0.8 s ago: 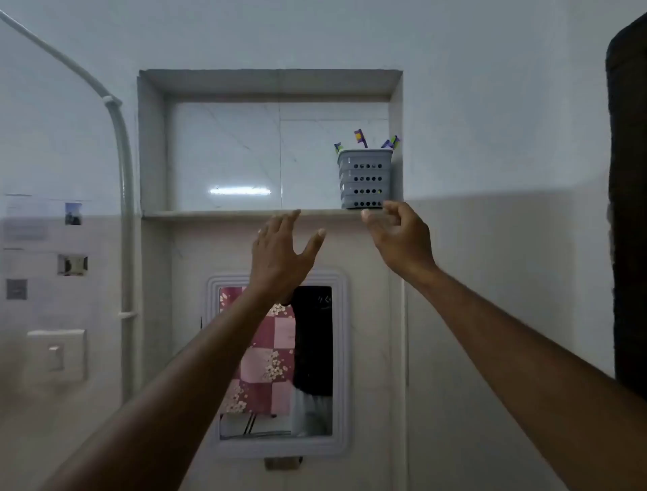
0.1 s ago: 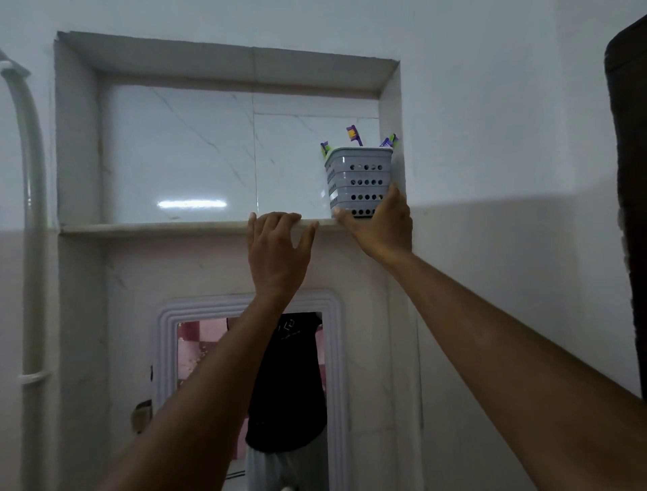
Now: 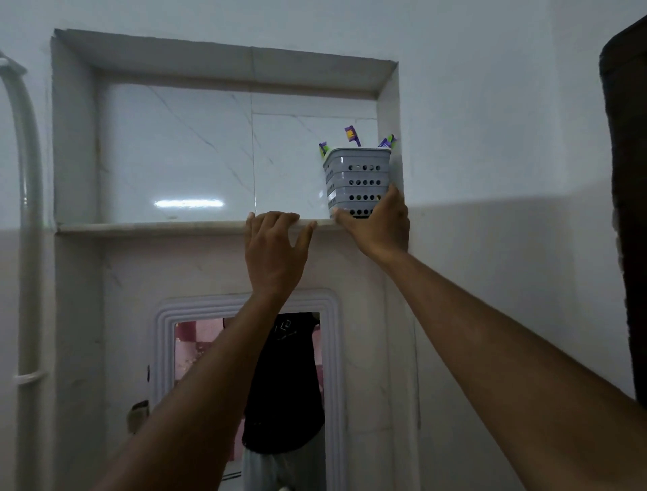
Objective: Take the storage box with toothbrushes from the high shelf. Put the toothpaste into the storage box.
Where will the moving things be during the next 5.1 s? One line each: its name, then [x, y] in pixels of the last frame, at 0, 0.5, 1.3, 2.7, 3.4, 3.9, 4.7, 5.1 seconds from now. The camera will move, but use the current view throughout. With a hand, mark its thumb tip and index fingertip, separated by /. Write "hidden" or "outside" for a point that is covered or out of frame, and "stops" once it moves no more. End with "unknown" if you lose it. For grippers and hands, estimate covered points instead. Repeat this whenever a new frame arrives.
gray perforated toothbrush storage box: [358, 182] [378, 190] outside outside outside outside outside outside
left hand: [309, 222]/[294, 219] [314, 212]/[303, 212] outside outside outside outside outside outside
right hand: [334, 209]/[386, 186] [338, 187]/[412, 160] outside/[438, 478] outside outside outside outside outside

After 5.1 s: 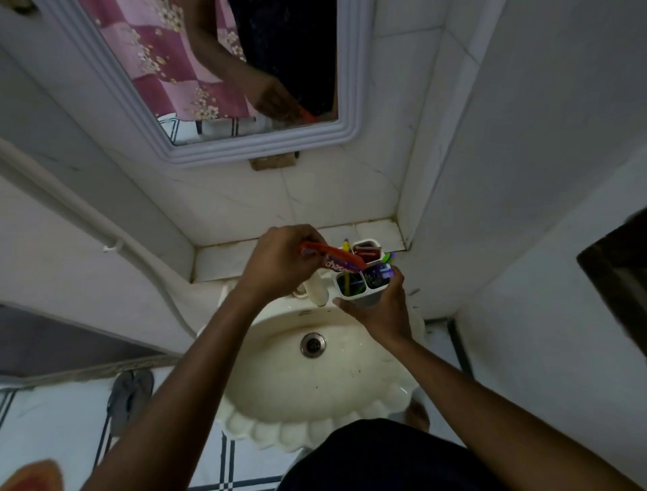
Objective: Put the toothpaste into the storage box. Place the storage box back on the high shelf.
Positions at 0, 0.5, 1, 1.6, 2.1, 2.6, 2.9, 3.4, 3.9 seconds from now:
gray perforated toothbrush storage box: [362, 275] [363, 274] [365, 275] [362, 268] [394, 181] hidden hidden hidden hidden
red and blue toothpaste tube with white cap: [368, 253] [367, 252] [368, 253] [366, 244] [408, 115] hidden hidden hidden hidden
orange-red toothpaste tube with red cap: [333, 258] [353, 278] [353, 281] [345, 265] [376, 137] hidden hidden hidden hidden
left hand: [324, 256]/[325, 247] [343, 266]/[346, 252] [344, 275]/[352, 259] [324, 258]/[312, 237] [305, 167]/[285, 133] unknown
right hand: [334, 303]/[383, 265] [336, 298]/[383, 262] [337, 299]/[382, 262] [334, 286]/[385, 253] [358, 186]/[443, 137] unknown

